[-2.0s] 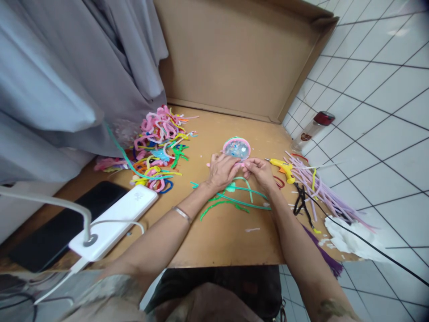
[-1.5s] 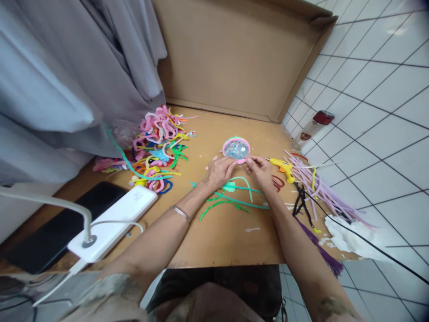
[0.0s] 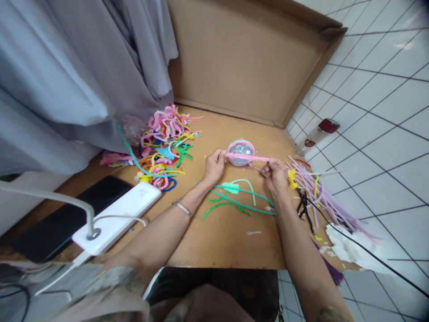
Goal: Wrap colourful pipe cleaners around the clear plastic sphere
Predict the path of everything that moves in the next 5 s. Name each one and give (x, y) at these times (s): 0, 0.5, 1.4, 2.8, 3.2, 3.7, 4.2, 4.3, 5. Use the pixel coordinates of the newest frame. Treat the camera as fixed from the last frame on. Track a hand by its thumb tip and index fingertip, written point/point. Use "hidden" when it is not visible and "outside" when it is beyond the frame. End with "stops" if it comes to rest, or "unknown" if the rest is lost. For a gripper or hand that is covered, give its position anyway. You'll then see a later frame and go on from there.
pink pipe cleaner: (248, 157) (242, 159) (237, 162) (231, 159) (229, 156) (230, 157) (236, 157) (236, 156) (245, 156)
left hand: (226, 149)/(224, 162) (221, 145)/(221, 157) (231, 152)/(230, 164) (233, 153)/(229, 164) (228, 148)/(226, 159) (225, 147)/(221, 154) (219, 143)/(219, 153) (219, 143)/(219, 154) (230, 153)/(231, 153)
right hand: (268, 157)/(270, 163) (263, 163)/(263, 166) (241, 167)/(237, 172) (244, 163)/(241, 175) (243, 164)/(242, 173) (251, 160)/(247, 172) (258, 157)/(255, 170) (259, 157)/(255, 170) (267, 155)/(262, 168)

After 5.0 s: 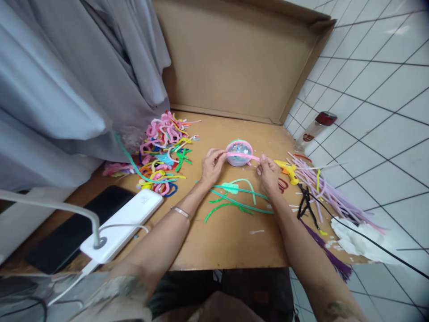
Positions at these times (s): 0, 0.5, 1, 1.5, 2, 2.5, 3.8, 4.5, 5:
pink pipe cleaner: (243, 156) (253, 160) (251, 154) (237, 158) (237, 154) (240, 153) (233, 150) (237, 145) (217, 166)
left hand: (228, 154)/(229, 154) (242, 168)/(242, 169) (245, 167)/(243, 173) (224, 152)/(229, 150) (216, 148)/(218, 156) (219, 147)/(219, 158) (215, 143)/(215, 151) (222, 144)/(221, 150) (205, 145)/(209, 145)
right hand: (264, 153)/(261, 166) (281, 149)/(268, 163) (252, 158)/(248, 164) (247, 163)/(249, 172) (254, 160)/(251, 159) (261, 156)/(259, 159) (253, 155)/(248, 156) (255, 153)/(253, 155) (253, 154)/(257, 149)

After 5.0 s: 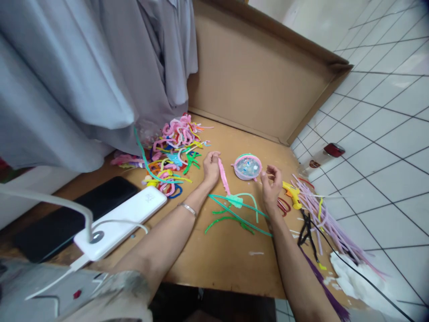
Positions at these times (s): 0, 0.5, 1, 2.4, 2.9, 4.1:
pink pipe cleaner: (223, 176) (223, 183) (224, 187) (226, 194) stops
left hand: (216, 153)/(220, 154) (219, 157)/(222, 156) (227, 165)/(230, 163) (248, 171)/(246, 156) (240, 160)/(246, 156) (227, 150)/(243, 158)
right hand: (262, 172)/(267, 167) (247, 169)/(266, 156) (248, 170)/(266, 159) (259, 177)/(265, 158) (265, 173)/(272, 155) (265, 170)/(258, 171)

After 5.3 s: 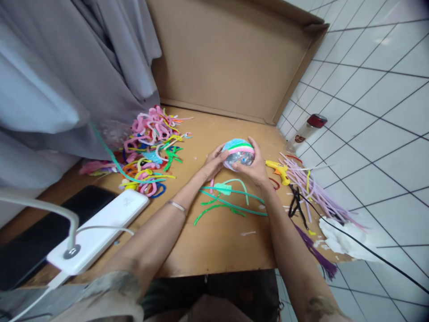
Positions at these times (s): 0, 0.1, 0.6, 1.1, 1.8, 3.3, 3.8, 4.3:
clear plastic half sphere wrapped in pipe cleaners: (238, 155) (250, 151) (239, 156) (237, 156) stops
left hand: (228, 150)/(233, 144) (221, 145)/(225, 142) (222, 160)/(227, 163) (218, 161)/(225, 163) (217, 158)/(223, 159) unknown
right hand: (231, 164)/(247, 137) (242, 156)/(260, 138) (233, 160)/(251, 144) unknown

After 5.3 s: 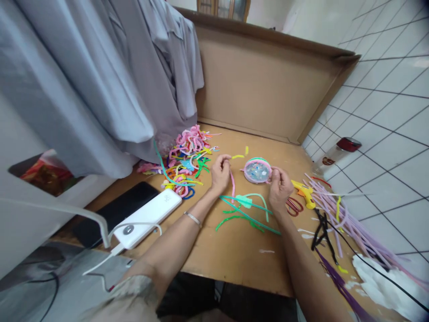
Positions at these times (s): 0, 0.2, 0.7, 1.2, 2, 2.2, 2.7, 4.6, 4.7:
short yellow pipe cleaner: (241, 155) (218, 141) hidden hidden hidden hidden hidden hidden hidden
left hand: (226, 162)/(231, 160) (213, 156)/(213, 150) (195, 131)/(188, 126) (209, 160)/(212, 157) (190, 140)/(184, 137) unknown
right hand: (276, 171)/(269, 170) (287, 169)/(280, 169) (282, 169)/(276, 169) (278, 170)/(272, 170) (278, 170)/(271, 171) (278, 170)/(270, 171) (279, 170)/(272, 170) (274, 172)/(272, 170) (274, 172)/(272, 170)

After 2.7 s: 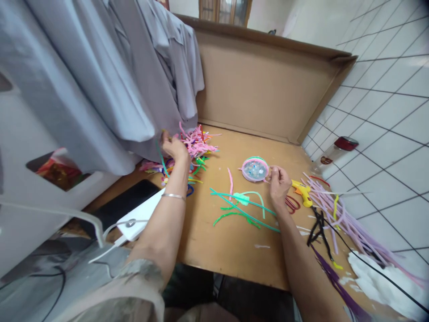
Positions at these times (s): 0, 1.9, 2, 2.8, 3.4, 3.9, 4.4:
left hand: (175, 137)/(171, 127) (242, 160)/(243, 157) (242, 159)/(242, 156) (245, 163)/(241, 159) (245, 167)/(242, 162) (245, 167)/(242, 163) (246, 167)/(241, 156)

